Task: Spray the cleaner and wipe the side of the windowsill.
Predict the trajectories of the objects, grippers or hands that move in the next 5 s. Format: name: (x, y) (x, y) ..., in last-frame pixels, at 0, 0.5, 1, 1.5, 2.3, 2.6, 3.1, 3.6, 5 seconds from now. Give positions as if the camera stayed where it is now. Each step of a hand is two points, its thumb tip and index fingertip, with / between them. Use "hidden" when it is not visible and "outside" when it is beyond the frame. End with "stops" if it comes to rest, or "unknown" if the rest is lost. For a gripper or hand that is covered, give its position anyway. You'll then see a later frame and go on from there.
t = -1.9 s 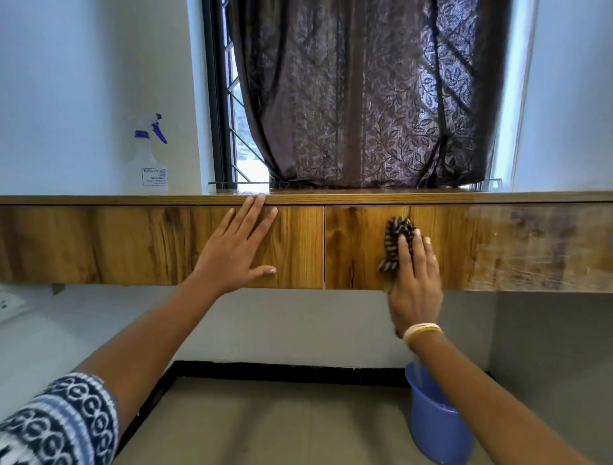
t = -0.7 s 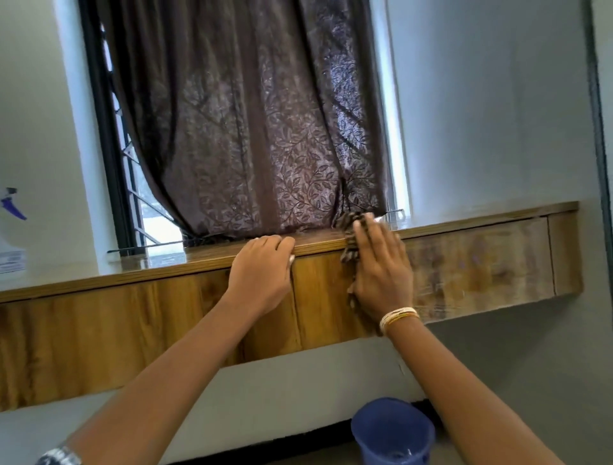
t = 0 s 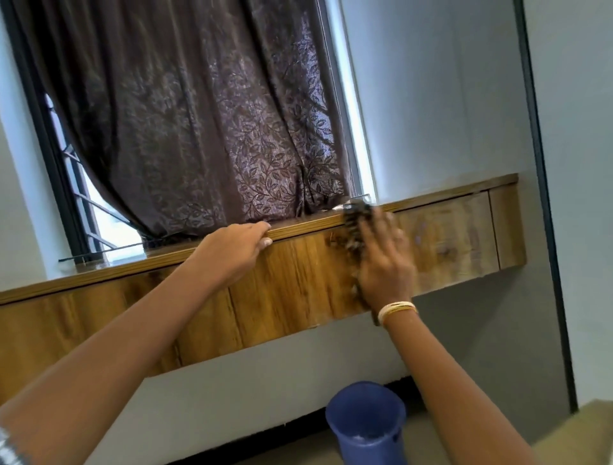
brown checked rag: (356, 240) (293, 292) (284, 284) (439, 212) (438, 205) (495, 192) (484, 260) (488, 255) (315, 268)
left hand: (266, 235)/(267, 227) (269, 236)/(267, 229) (270, 234)/(269, 225) (366, 217)/(361, 203) (386, 208)/(373, 208) (386, 208)/(373, 207) (387, 208)/(373, 204) (385, 208)/(371, 206) (212, 303)/(210, 257)
right hand: (377, 247)/(379, 217) (320, 320)/(304, 278) (301, 318)/(295, 277) (436, 230)/(451, 202) (435, 225)/(445, 193) (492, 200)/(510, 176) (494, 251)/(517, 251) (498, 248)/(523, 246) (299, 289)/(315, 261)

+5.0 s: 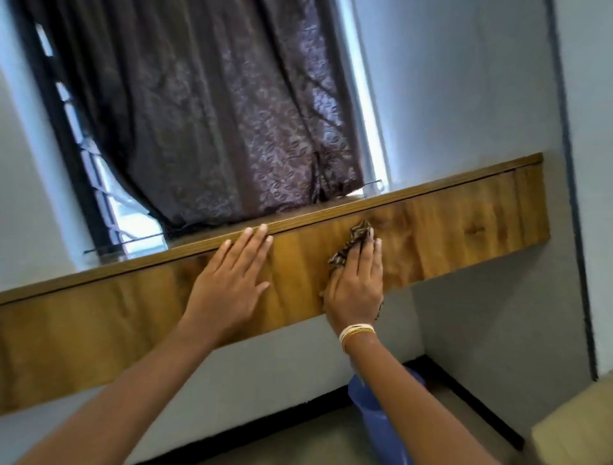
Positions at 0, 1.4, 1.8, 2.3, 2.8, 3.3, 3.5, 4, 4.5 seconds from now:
brown checked rag: (349, 249) (155, 371) (178, 327) (233, 235) (245, 233) (204, 235) (204, 220) (247, 206) (7, 264)
left hand: (256, 284)/(251, 241) (163, 354)/(167, 370) (184, 312)/(190, 312) (156, 267)/(149, 238) (146, 262)/(142, 254) (148, 262)/(143, 253) (145, 264)/(141, 254) (58, 278)/(77, 270) outside
right hand: (335, 270)/(348, 243) (168, 310)/(157, 306) (166, 264)/(188, 259) (207, 213)/(219, 202) (208, 221)/(226, 221) (192, 227)/(197, 231) (199, 230)/(207, 224) (233, 221)/(252, 215) outside/(21, 275)

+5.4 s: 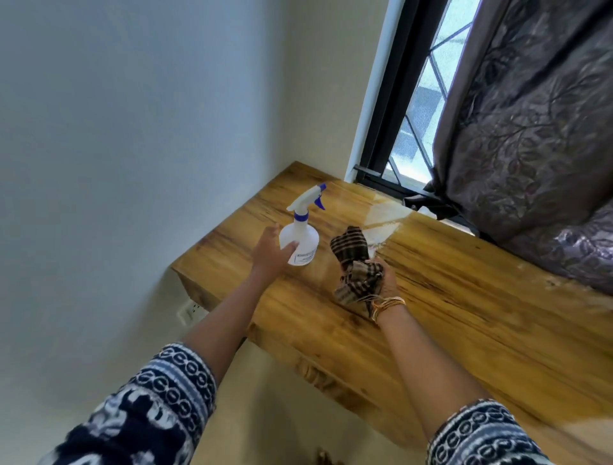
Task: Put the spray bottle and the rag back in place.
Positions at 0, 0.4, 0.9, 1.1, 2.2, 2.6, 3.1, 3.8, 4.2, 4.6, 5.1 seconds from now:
brown checked rag: (354, 268) (351, 255) (353, 282) (359, 294) (370, 296) stops
white spray bottle with blue trigger: (300, 233) (302, 234) (304, 263) (301, 276) outside outside outside outside outside stops
left hand: (298, 240)/(279, 226) (317, 220)/(308, 219) (318, 245)/(310, 252) (316, 258)/(308, 266) outside outside outside outside outside outside (366, 431)/(357, 402)
right hand: (367, 257)/(353, 259) (361, 239)/(348, 243) (362, 272)/(361, 273) (372, 287)/(379, 288) outside outside outside outside outside outside (425, 401)/(423, 407)

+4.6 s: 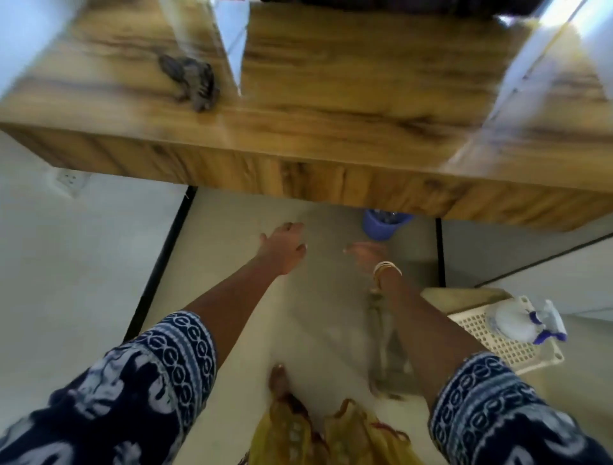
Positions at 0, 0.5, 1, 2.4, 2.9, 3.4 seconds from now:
brown checked rag: (192, 80) (192, 80) (192, 81) (366, 278) (474, 352) (463, 345)
left hand: (298, 240)/(295, 221) (178, 151)/(174, 142) (158, 105)/(156, 97) (314, 265)/(321, 255) (426, 341)/(427, 327) (432, 347)/(435, 335)
right hand: (342, 242)/(344, 243) (220, 115)/(218, 118) (180, 87)/(201, 66) (380, 264)/(359, 265) (486, 355)/(471, 338) (487, 348)/(478, 332)

